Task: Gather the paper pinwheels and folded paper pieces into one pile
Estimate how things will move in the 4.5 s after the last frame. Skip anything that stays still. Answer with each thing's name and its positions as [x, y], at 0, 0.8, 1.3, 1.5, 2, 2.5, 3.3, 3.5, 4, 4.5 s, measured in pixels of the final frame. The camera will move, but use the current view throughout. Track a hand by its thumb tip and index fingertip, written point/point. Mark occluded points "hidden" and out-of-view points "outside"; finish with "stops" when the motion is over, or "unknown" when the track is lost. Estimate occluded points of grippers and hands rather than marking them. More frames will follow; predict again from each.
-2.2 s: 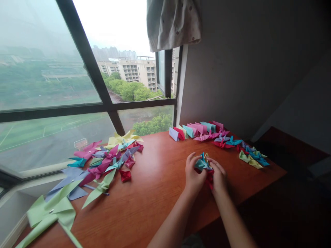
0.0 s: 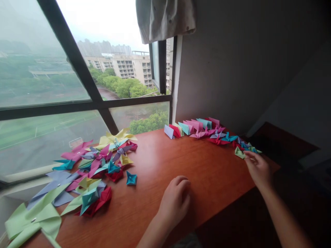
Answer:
bunch of red and teal paper cranes: [223, 139] [220, 139] [221, 139] [219, 140] [192, 147] [107, 173] stops
bunch of green, yellow and blue paper boats: [245, 149] [245, 149] [245, 149] [245, 149] [245, 149] [245, 149] [248, 152] [246, 152] [217, 157] [195, 168]
left hand: [185, 194]/[193, 188] [184, 195]/[191, 190] [185, 195]/[191, 192] [185, 195]/[191, 192] [185, 196]/[191, 194] [184, 194]/[187, 193] [183, 194]/[189, 190] [183, 194]/[189, 190] [186, 192]/[189, 180] [186, 166]/[176, 147]

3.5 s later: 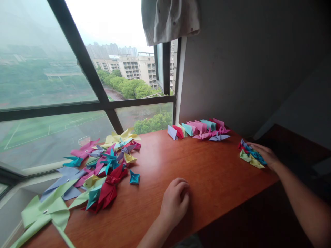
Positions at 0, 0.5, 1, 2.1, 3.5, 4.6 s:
bunch of green, yellow and blue paper boats: [252, 155] [220, 159] [197, 170] [137, 163] [135, 170] [135, 170]
bunch of pink and lilac paper cranes: [213, 135] [213, 135] [213, 135] [213, 135] [211, 134] [197, 142]
left hand: [185, 194]/[192, 192] [188, 194]/[192, 182] [188, 167]/[179, 147] [138, 155]/[139, 149] [210, 147]/[207, 135] [196, 156]/[194, 144]
right hand: [251, 146]/[247, 144] [219, 152]/[215, 150] [209, 175]/[205, 156] [140, 170]/[142, 153] unknown

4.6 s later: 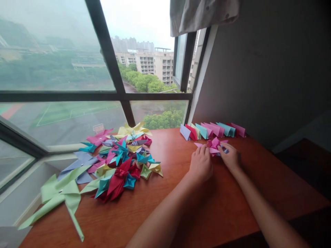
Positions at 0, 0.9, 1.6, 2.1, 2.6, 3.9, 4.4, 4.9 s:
bunch of pink and lilac paper cranes: [213, 147] [119, 147] [111, 152] stops
bunch of lilac, red, green and pink paper planes: [195, 132] [195, 132] [195, 132] [193, 132] [163, 144] [135, 164] stops
bunch of pink paper planes: [214, 130] [214, 130] [214, 130] [214, 130] [214, 130] [214, 130] [211, 129] [207, 131]
left hand: [210, 162]/[210, 148] [108, 161]/[110, 153] [126, 162]/[125, 153] [129, 163]/[128, 154] [156, 183]/[164, 174] [129, 190]/[131, 175] [153, 188]/[161, 176] [167, 202]/[177, 193]
right hand: [219, 146]/[218, 145] [143, 149]/[142, 142] [190, 134]/[196, 130] [194, 136]/[192, 134] [165, 146]/[164, 144] [162, 148]/[162, 143] [210, 133]/[212, 129] [210, 132]/[208, 132]

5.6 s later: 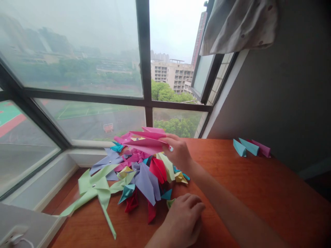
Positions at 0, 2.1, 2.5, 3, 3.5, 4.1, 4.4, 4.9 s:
bunch of pink paper planes: [146, 141] [117, 159] stops
bunch of teal, red and pink paper planes: [251, 147] [242, 147] [227, 159] [222, 166] [226, 169] [209, 164] [174, 144] [161, 152]
right hand: [164, 145]/[156, 142] [251, 150]/[250, 151] [238, 162]/[236, 161] [242, 154]/[243, 153] [237, 167]/[234, 168] [221, 177]/[215, 170] [183, 154]/[178, 148] [181, 165]/[180, 155]

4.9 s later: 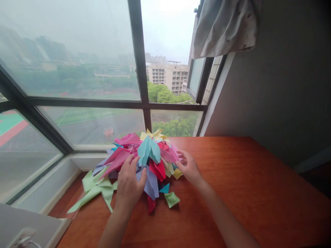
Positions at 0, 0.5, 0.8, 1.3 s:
bunch of lilac, red, green and pink paper planes: [157, 174] [157, 174] [166, 183] [167, 185]
bunch of teal, red and pink paper planes: [158, 150] [160, 150] [168, 153] [172, 156]
left hand: [144, 167]/[141, 157] [150, 155]/[145, 146] [155, 159]/[154, 152] [141, 150]/[141, 142]

